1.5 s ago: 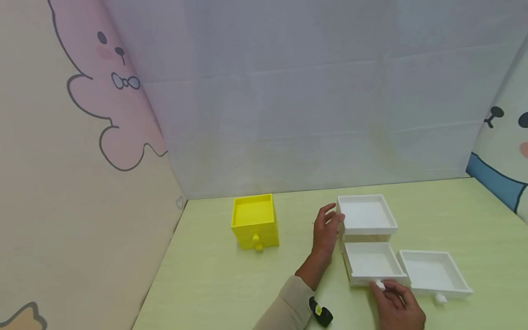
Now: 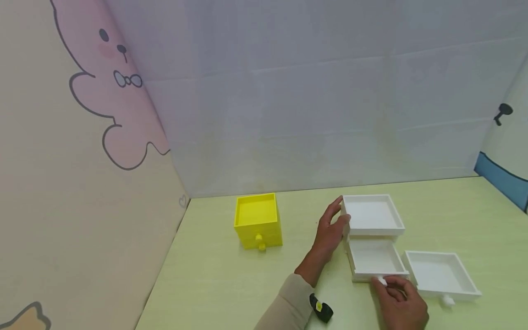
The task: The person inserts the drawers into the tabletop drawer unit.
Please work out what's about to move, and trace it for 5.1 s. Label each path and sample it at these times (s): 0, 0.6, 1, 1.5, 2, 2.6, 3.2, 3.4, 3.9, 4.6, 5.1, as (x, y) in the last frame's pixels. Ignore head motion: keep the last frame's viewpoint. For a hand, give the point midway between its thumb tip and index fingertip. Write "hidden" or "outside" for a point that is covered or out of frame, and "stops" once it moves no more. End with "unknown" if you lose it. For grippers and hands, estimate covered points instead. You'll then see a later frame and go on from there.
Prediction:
white drawer with knob: (377, 259) (376, 258) (376, 257) (376, 257) (374, 254) (373, 252) stops
right hand: (377, 281) (376, 281) (375, 279) (375, 278) (373, 276) (373, 272) (373, 270) (372, 269) stops

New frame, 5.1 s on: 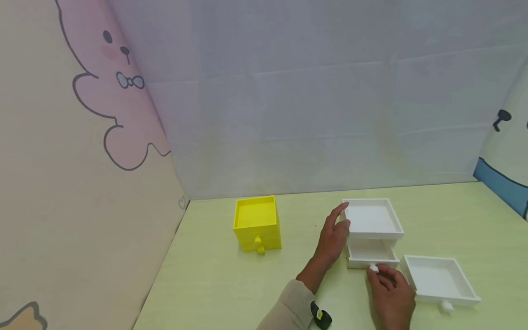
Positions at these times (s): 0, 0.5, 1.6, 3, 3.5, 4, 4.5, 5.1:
right hand: (372, 269) (371, 267) (365, 258) unknown

